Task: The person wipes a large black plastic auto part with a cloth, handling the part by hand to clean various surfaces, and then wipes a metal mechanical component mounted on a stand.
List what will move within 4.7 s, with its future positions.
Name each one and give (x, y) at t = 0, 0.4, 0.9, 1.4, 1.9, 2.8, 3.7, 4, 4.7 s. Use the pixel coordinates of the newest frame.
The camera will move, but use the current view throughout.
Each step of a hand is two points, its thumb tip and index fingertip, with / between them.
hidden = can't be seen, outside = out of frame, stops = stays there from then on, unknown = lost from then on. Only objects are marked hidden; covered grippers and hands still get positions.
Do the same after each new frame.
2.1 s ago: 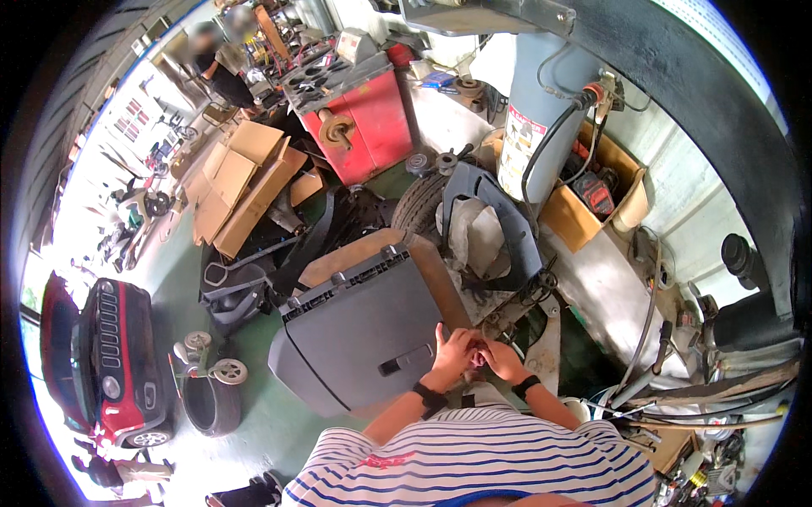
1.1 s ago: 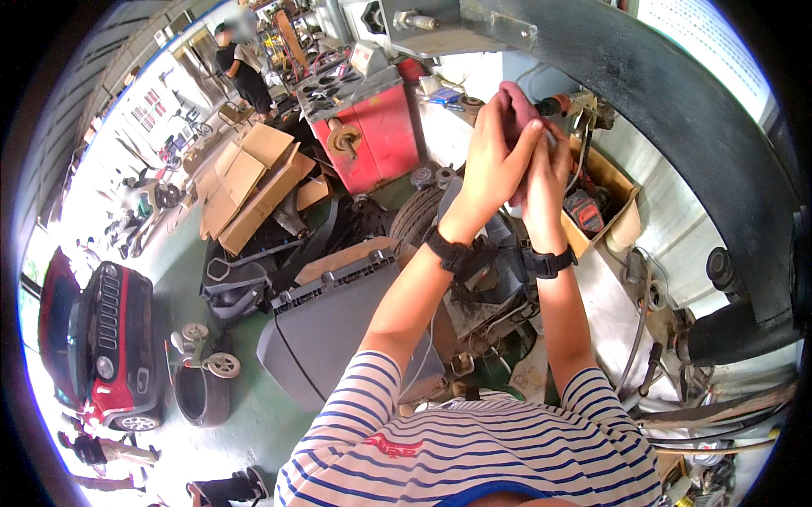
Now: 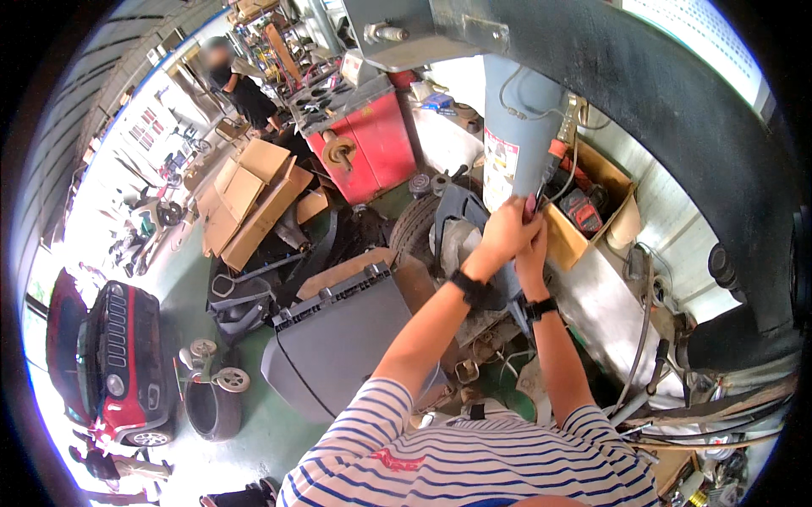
dark pink cloth: (529, 209) (518, 272) (495, 352) (505, 369) (536, 383) (500, 348) (556, 264) (528, 264) (534, 280)
black air hose with orange coupler: (540, 189) (529, 235) (537, 249) (537, 262) (541, 257) (474, 224) (540, 243) (544, 235) (552, 244)
left hand: (539, 218)/(522, 215) (534, 276)/(515, 270) (509, 351)/(494, 348) (520, 351)/(508, 348) (536, 380)/(525, 381) (514, 273)/(507, 251) (525, 285)/(525, 278) (522, 306)/(523, 294) (519, 320)/(519, 312)
right hand: (517, 223)/(524, 213) (516, 282)/(516, 280) (505, 349)/(497, 352) (517, 356)/(510, 359) (533, 385)/(539, 373) (518, 340)/(518, 329) (584, 263)/(581, 245) (530, 250)/(541, 228) (543, 254)/(537, 255)

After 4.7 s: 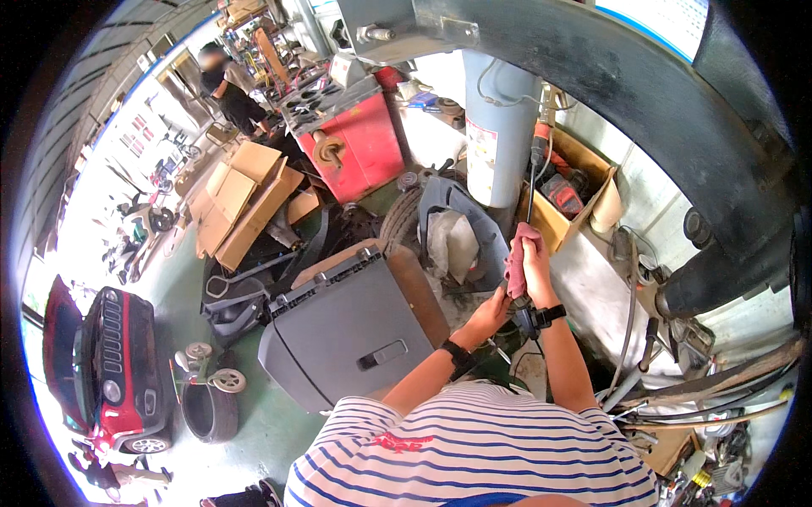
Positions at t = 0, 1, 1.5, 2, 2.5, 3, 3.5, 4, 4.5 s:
dark pink cloth: (518, 260) (490, 284) (507, 349) (683, 329) (670, 341) (630, 360) (665, 367) (647, 354) (705, 421)
black air hose with orange coupler: (528, 215) (517, 227) (473, 182) (467, 194) stops
left hand: (506, 301)/(506, 294) (494, 314)/(501, 302) (465, 301)/(462, 276) (518, 356)/(523, 351) (528, 328)/(534, 321) (647, 335)/(654, 320) (665, 347)/(672, 333) (634, 327)/(639, 302) (625, 406)/(652, 384)
right hand: (525, 234)/(519, 236) (489, 286)/(499, 270) (506, 358)/(514, 336) (664, 325)/(689, 316) (683, 349)/(670, 340) (637, 361)/(630, 356) (661, 373)/(660, 360) (663, 354)/(661, 328) (678, 438)/(688, 416)

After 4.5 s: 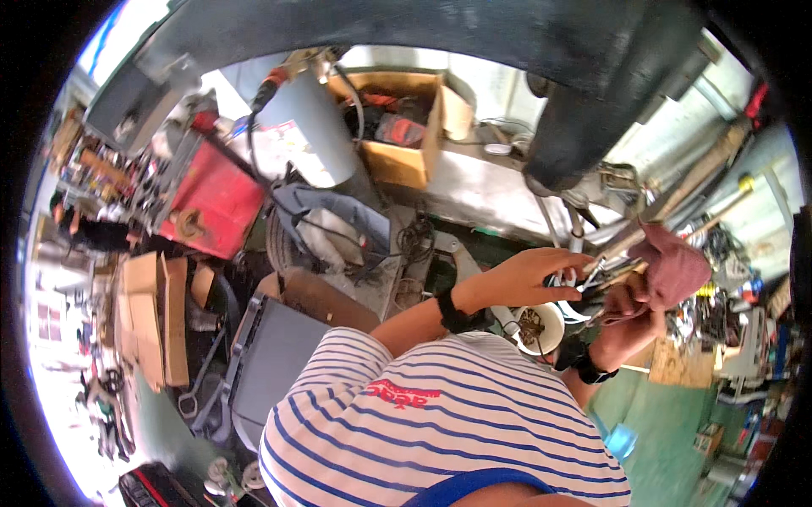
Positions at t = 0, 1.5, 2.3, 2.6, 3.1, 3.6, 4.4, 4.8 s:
dark pink cloth: (672, 270) (539, 192) (576, 228) (554, 228) (516, 296) (448, 253) (409, 281) (395, 254)
left hand: (573, 299)/(591, 262) (511, 150)/(520, 136) (530, 200)/(531, 151) (532, 191)/(535, 142) (520, 268)/(513, 230) (413, 268)/(417, 246) (414, 299)/(407, 261) (385, 267)/(384, 250)
right hand: (652, 301)/(650, 273) (569, 200)/(577, 179) (604, 206)/(612, 184) (585, 192)/(590, 174) (534, 270)/(532, 249) (473, 248)/(460, 232) (423, 278)/(423, 262) (406, 256)/(395, 231)

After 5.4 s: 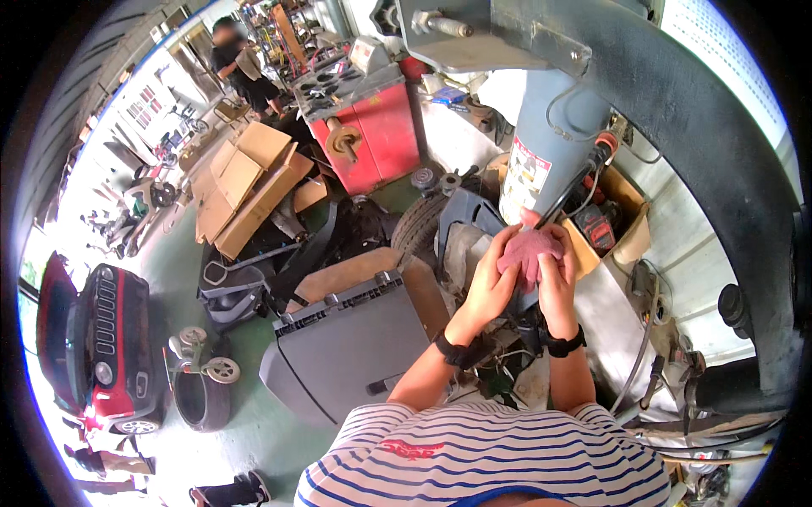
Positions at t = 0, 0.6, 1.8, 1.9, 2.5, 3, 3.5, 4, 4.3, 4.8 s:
dark pink cloth: (528, 252) (566, 306) (533, 340) (533, 340) (513, 357) (547, 377) (512, 368) (504, 365) (550, 304) (536, 187)
black air hose with orange coupler: (548, 213) (601, 251) (553, 261) (554, 262) (550, 275) (545, 274) (538, 265) (520, 263) (538, 273) (533, 261)
left hand: (512, 261)/(515, 227) (561, 292)/(571, 295) (527, 338)/(530, 342) (526, 340)/(530, 344) (548, 313)/(541, 316) (530, 311)/(526, 325) (511, 316)/(505, 324) (496, 313)/(489, 318) (512, 321)/(504, 328) (513, 309)/(506, 310)
right hand: (541, 251)/(541, 231) (586, 269)/(598, 250) (538, 322)/(526, 321) (537, 325)/(526, 324) (521, 341)/(516, 337) (546, 378)/(543, 371) (508, 371)/(509, 367) (510, 359)/(502, 353) (572, 285)/(559, 282) (574, 170)/(575, 157)

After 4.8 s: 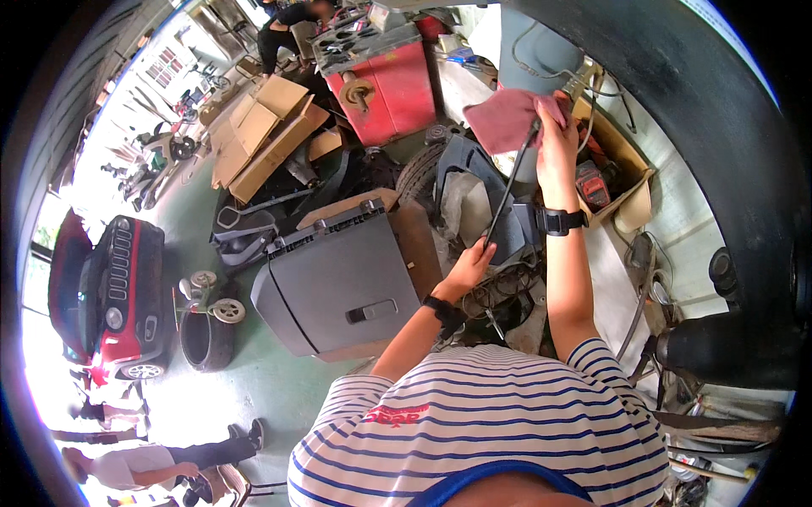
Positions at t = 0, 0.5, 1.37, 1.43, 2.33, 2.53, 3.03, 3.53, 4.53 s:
dark pink cloth: (507, 119) (492, 221) (473, 278) (476, 276) (428, 324) (385, 329) (394, 352) (486, 354) (406, 307)
black air hose with orange coupler: (506, 193) (523, 181) (508, 209) (508, 206) (475, 174) stops
left hand: (493, 248)/(487, 250) (505, 248)/(505, 235) (488, 291)/(488, 280) (491, 294)/(491, 283) (422, 336)/(425, 326) (373, 341)/(370, 332) (373, 350)/(368, 336) (406, 355)/(414, 356) (315, 408)/(312, 402)
right hand: (545, 103)/(550, 94) (506, 201)/(513, 188) (483, 280)/(492, 255) (487, 286)/(495, 260) (427, 319)/(428, 311) (393, 323)/(395, 310) (401, 328)/(404, 320) (488, 339)/(496, 328) (409, 304)/(401, 297)

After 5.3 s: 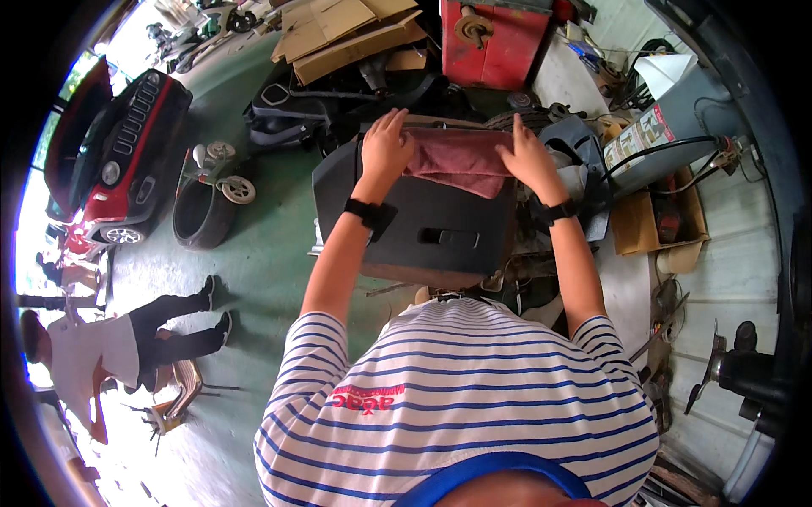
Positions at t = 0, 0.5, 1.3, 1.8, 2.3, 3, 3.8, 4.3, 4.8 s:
dark pink cloth: (457, 158) (452, 149) (454, 248) (493, 262) (487, 243) (489, 244) (470, 234) (466, 195) (467, 158)
left hand: (407, 132)/(407, 114) (453, 166)/(452, 140) (424, 257)/(440, 246) (444, 248)/(445, 236) (465, 238)/(466, 214) (485, 259)/(485, 228) (432, 242)/(439, 216) (407, 172)/(427, 162) (417, 173)/(436, 150)
right hand: (501, 143)/(511, 121) (458, 174)/(457, 142) (485, 264)/(479, 259) (496, 237)/(493, 232) (504, 212)/(495, 205) (497, 226)/(482, 218) (532, 220)/(520, 213) (532, 157)/(525, 151) (519, 175)/(517, 171)

